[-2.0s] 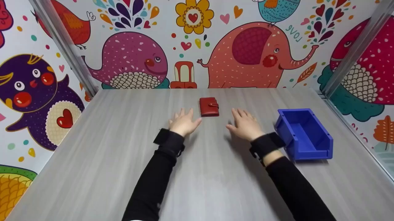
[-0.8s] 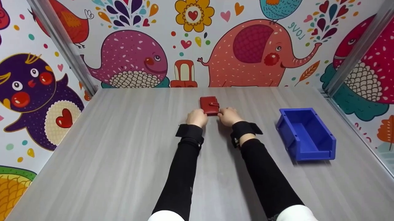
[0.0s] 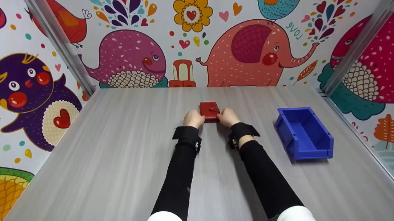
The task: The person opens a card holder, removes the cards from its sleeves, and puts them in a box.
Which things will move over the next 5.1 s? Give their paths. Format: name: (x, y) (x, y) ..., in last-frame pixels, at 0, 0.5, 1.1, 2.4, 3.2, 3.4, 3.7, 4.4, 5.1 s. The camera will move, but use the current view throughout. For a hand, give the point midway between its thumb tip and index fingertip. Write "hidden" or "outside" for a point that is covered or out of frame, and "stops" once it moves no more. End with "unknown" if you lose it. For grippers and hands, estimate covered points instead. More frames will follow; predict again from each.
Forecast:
red card holder: (209, 112) (211, 112) (217, 118) (219, 139) stops
left hand: (202, 120) (204, 120) (208, 128) (210, 151) stops
right hand: (220, 120) (221, 119) (228, 128) (231, 149) (231, 153) (231, 153) (230, 145) (221, 141) (222, 141)

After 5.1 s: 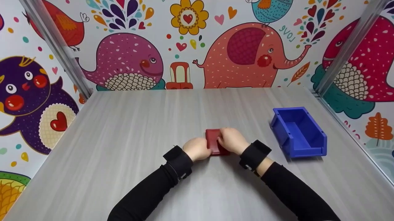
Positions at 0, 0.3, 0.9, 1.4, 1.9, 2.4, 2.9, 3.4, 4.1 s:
right hand: (220, 141) (220, 141) (222, 140) (225, 139) (232, 137) (236, 139) (237, 142) stops

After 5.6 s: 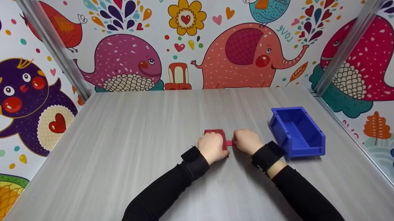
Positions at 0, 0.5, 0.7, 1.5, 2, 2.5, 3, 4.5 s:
left hand: (223, 151) (223, 150) (223, 150) (222, 147) (218, 145) (210, 144) (204, 146) (189, 152)

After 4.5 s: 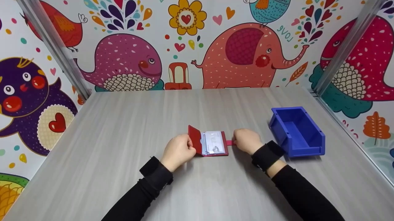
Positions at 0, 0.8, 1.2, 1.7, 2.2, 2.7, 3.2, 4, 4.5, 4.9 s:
right hand: (235, 144) (235, 144) (235, 144) (236, 144) (235, 144) (235, 144) (229, 141) (223, 139) stops

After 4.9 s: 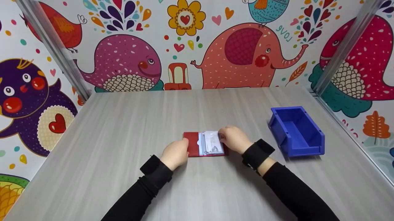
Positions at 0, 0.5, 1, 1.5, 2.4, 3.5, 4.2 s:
left hand: (186, 153) (186, 153) (186, 153) (194, 147) (202, 146) stops

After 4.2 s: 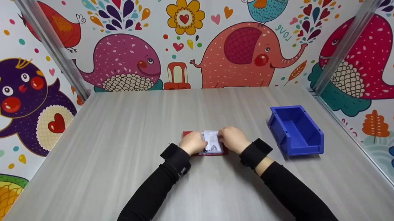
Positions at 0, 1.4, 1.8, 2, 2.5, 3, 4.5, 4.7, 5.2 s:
white printed card: (212, 141) (210, 141) (208, 141) (206, 141) (204, 141) (201, 141) (198, 137) (198, 135) (200, 131)
left hand: (204, 145) (201, 145) (198, 146) (196, 146) (194, 147) (191, 147) (187, 143) (188, 142) (190, 140)

